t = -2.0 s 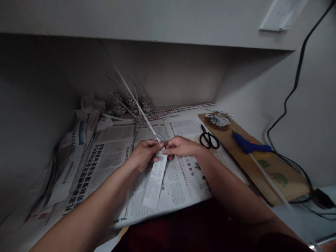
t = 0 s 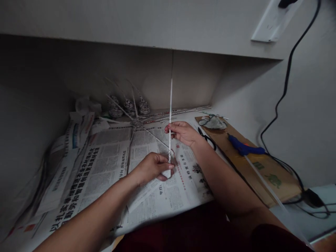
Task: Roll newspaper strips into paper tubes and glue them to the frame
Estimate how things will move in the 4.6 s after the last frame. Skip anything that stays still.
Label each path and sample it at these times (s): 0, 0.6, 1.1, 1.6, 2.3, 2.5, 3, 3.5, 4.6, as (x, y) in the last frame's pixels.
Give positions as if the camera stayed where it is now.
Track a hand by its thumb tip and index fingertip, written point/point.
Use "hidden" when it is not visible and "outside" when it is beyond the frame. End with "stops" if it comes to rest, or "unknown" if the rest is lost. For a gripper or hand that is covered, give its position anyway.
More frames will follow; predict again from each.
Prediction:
rolled newspaper tube: (170, 125) (171, 126) (171, 126) (173, 126) (173, 126) (174, 125) (174, 126) (182, 108) (193, 128)
left hand: (177, 166)/(175, 170) (175, 166)/(175, 169) (174, 167)/(175, 168) (173, 167)/(174, 165) (172, 167)/(172, 164) (172, 166)/(171, 163) (169, 163)/(168, 159) (151, 150)/(154, 135) (114, 134)/(113, 133)
right hand: (168, 126)/(167, 129) (168, 127)/(166, 130) (169, 127)/(166, 131) (169, 128)/(168, 131) (170, 127)/(170, 131) (171, 127)/(169, 130) (170, 124)/(171, 128) (162, 127)/(163, 127) (137, 137)/(141, 136)

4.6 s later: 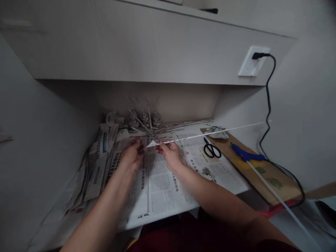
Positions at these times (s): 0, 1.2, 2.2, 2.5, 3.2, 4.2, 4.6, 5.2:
rolled newspaper tube: (202, 135) (168, 180) (166, 183) (167, 185) (163, 176) (169, 183) (155, 164) (171, 182)
left hand: (141, 140)/(140, 139) (131, 143)/(133, 146) (130, 142)/(136, 147) (132, 143)/(136, 146) (132, 141)/(137, 146) (136, 143)/(140, 147) stops
right hand: (160, 142)/(161, 142) (175, 188)/(173, 193) (165, 184)/(165, 193) (168, 181)/(165, 192) (162, 177)/(164, 184) (152, 163)/(152, 172) (149, 164)/(152, 168) (151, 160)/(152, 170)

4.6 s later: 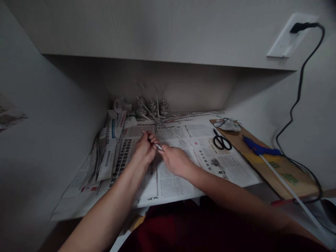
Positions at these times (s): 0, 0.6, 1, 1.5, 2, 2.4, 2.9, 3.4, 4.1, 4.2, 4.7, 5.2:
rolled newspaper tube: (164, 151) (180, 170) (178, 166) (174, 158) (179, 167) (176, 162) (178, 171) (179, 170) (178, 166) (181, 169) (183, 168) (184, 167)
left hand: (145, 129)/(149, 133) (146, 129)/(151, 134) (152, 128)/(156, 134) (152, 129)/(156, 133) (155, 130)/(160, 135) (153, 130)/(157, 134) (142, 130)/(149, 134) (138, 130)/(145, 134) (142, 129)/(147, 134) (143, 129)/(148, 134) (151, 128)/(154, 133) (155, 130)/(158, 134)
right hand: (159, 151)/(162, 155) (160, 147)/(161, 157) (161, 144)/(162, 152) (167, 152)/(168, 160) (162, 147)/(162, 156) (166, 154)/(167, 155) (176, 165)/(177, 178) (178, 165)/(178, 179) (169, 156)/(170, 165) (170, 154)/(170, 165) (170, 151)/(170, 161) (170, 148)/(169, 158)

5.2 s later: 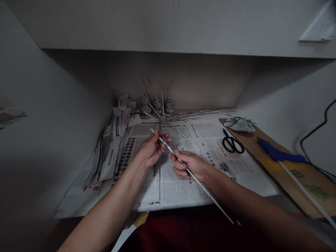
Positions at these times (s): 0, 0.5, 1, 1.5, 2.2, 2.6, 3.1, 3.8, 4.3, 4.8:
rolled newspaper tube: (189, 172) (189, 172) (179, 160) (176, 156) (188, 172) (184, 167) (187, 172) (183, 166) (186, 174) (184, 168)
left hand: (159, 130)/(162, 134) (158, 130)/(161, 134) (158, 130)/(161, 133) (156, 129)/(163, 131) (156, 130)/(161, 133) (155, 130)/(159, 133) (157, 130)/(162, 134) (146, 127)/(152, 132) (145, 125)/(150, 132) (144, 125)/(149, 132)
right hand: (174, 150)/(173, 161) (171, 150)/(170, 159) (166, 153)/(169, 156) (168, 151)/(170, 158) (170, 150)/(170, 160) (172, 154)/(173, 162) (169, 147)/(168, 159) (180, 168)/(184, 172) (190, 181)/(191, 189) (183, 174)/(187, 181)

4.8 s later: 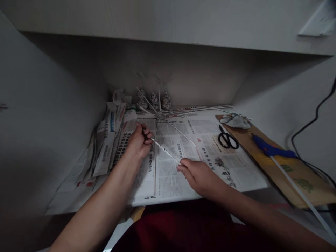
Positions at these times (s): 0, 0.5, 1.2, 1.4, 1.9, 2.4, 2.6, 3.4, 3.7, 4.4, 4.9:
rolled newspaper tube: (180, 163) (178, 162) (172, 156) (175, 158) (178, 160) (171, 150) (175, 154) (179, 166) (182, 167) stops
left hand: (140, 121)/(145, 127) (143, 121)/(147, 128) (145, 121)/(149, 129) (146, 121)/(151, 129) (149, 122)/(155, 128) (149, 124)/(156, 128) (151, 125)/(157, 129) (151, 124)/(156, 130) (152, 123)/(156, 129) (156, 125)/(160, 130) (157, 126)/(161, 130)
right hand: (179, 169)/(183, 176) (173, 158)/(175, 168) (169, 156)/(172, 164) (169, 154)/(169, 163) (165, 148)/(165, 156) (165, 148)/(166, 150) (166, 146)/(167, 153) (161, 142)/(163, 151) stops

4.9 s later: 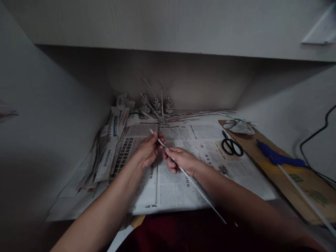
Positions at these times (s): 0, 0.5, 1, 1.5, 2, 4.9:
rolled newspaper tube: (186, 174) (186, 172) (186, 172) (187, 173) (189, 173) (163, 146)
left hand: (159, 131)/(163, 136) (162, 133)/(165, 135) (164, 133)/(167, 136) (165, 135)/(168, 137) (167, 137)/(170, 137) (150, 131)/(153, 131)
right hand: (165, 147)/(166, 158) (166, 144)/(167, 154) (163, 146)/(166, 154) (164, 146)/(167, 155) (168, 145)/(170, 155) (158, 164)/(152, 167)

